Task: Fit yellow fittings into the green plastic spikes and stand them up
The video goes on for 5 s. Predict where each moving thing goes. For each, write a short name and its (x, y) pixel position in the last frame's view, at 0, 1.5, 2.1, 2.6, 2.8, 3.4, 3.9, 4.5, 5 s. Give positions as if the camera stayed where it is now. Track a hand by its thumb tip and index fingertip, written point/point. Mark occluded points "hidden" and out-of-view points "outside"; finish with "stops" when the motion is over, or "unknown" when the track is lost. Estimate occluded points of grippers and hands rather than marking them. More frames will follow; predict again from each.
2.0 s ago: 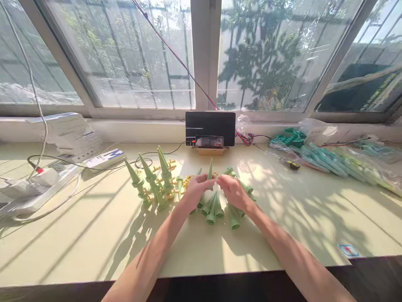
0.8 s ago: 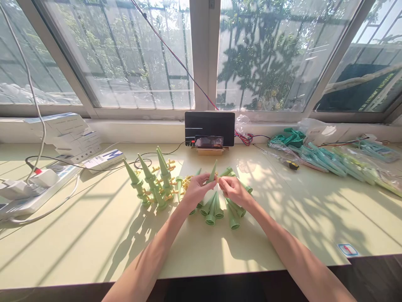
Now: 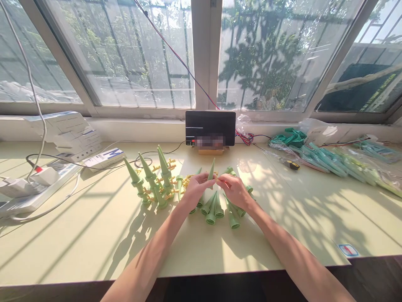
green plastic spike: (212, 171) (214, 173) (211, 170) (182, 172) (150, 177) (206, 183) stops
stack of green spikes with yellow fittings: hidden hidden hidden hidden hidden (185, 187) (185, 187) (185, 187) (194, 188)
left hand: (216, 181)/(219, 176) (219, 182)/(221, 178) (217, 178)/(220, 176) (189, 180)/(187, 175) (161, 182)/(153, 182) (158, 188)/(153, 185) (160, 191)/(156, 187) (157, 193)/(150, 186) (198, 192)/(201, 182)
right hand: (218, 181)/(218, 187) (220, 182)/(223, 191) (221, 176)/(222, 187) (226, 172)/(225, 186) (225, 173)/(225, 187) (225, 174)/(224, 187) (217, 178)/(216, 176) (216, 180)/(215, 181) (217, 179)/(215, 180)

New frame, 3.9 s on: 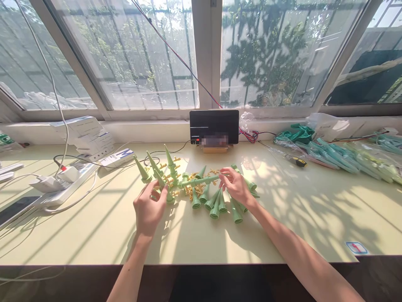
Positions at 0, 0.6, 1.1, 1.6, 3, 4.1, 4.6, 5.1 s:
stack of green spikes with yellow fittings: (190, 183) (190, 183) (198, 184) (200, 179) (187, 182) stops
left hand: (167, 187)/(163, 183) (164, 189)/(158, 182) (202, 189)/(205, 178) (203, 182)/(205, 176) (220, 180)/(222, 183) (220, 181)/(222, 185) (218, 177)/(221, 168) (219, 179)/(225, 173)
right hand: (220, 175)/(220, 173) (219, 177)/(219, 178) (220, 176)/(218, 176) (223, 172)/(223, 164) (238, 169)/(236, 165) (232, 176)/(231, 171) (230, 171)/(229, 164) (224, 175)/(223, 170)

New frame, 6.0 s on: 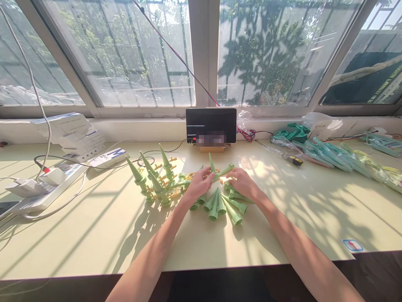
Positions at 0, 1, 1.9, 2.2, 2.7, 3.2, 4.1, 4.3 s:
right hand: (230, 179)/(225, 180) (227, 181)/(227, 182) (227, 178)/(224, 180) (229, 177)/(227, 179) (228, 171)/(223, 168) (225, 170)/(226, 171) (224, 171)/(226, 175) (224, 172)/(226, 175)

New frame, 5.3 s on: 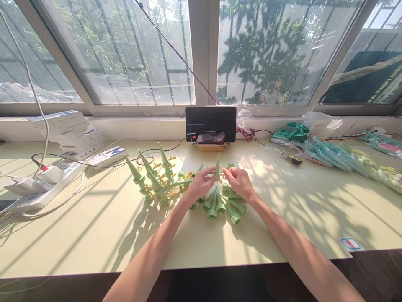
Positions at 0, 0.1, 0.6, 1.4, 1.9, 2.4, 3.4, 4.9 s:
left hand: (219, 176)/(222, 168) (219, 176)/(222, 168) (219, 170)/(219, 174) (221, 173)/(220, 180) (222, 179)/(224, 172) (220, 179)/(227, 172) (221, 177)/(224, 174) (218, 170)/(220, 170)
right hand: (223, 169)/(227, 180) (223, 169)/(227, 181) (221, 174)/(219, 171) (224, 173)/(221, 178) (224, 171)/(225, 181) stops

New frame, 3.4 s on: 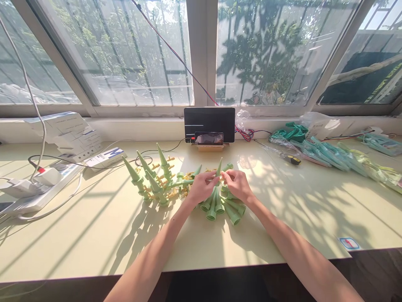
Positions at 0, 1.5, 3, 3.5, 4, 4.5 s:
left hand: (220, 178)/(224, 175) (218, 171)/(219, 171) (221, 185)/(221, 181) (220, 182)/(220, 175) (220, 184)/(219, 182) (220, 184)/(220, 180)

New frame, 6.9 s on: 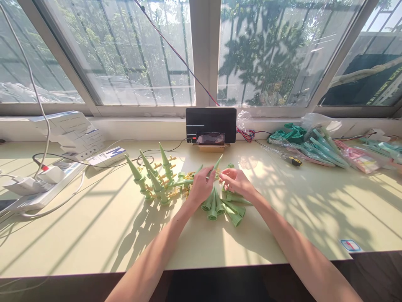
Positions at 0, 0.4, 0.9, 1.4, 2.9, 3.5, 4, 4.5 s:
green plastic spike: (216, 166) (219, 165) (220, 165) (220, 165) (219, 167) (212, 175) (213, 177) (212, 179)
left hand: (216, 171)/(218, 167) (218, 173)/(221, 167) (221, 176)/(221, 168) (220, 177)/(220, 168) (222, 177)/(220, 169) (216, 178)/(215, 172) (217, 178)/(215, 183) (218, 176)/(215, 186)
right hand: (219, 175)/(221, 178) (220, 173)/(222, 175) (222, 173)/(224, 177) (223, 172)/(226, 177) (223, 172)/(224, 177) (230, 167)/(227, 172) (231, 167)/(230, 172) (230, 175)/(227, 177)

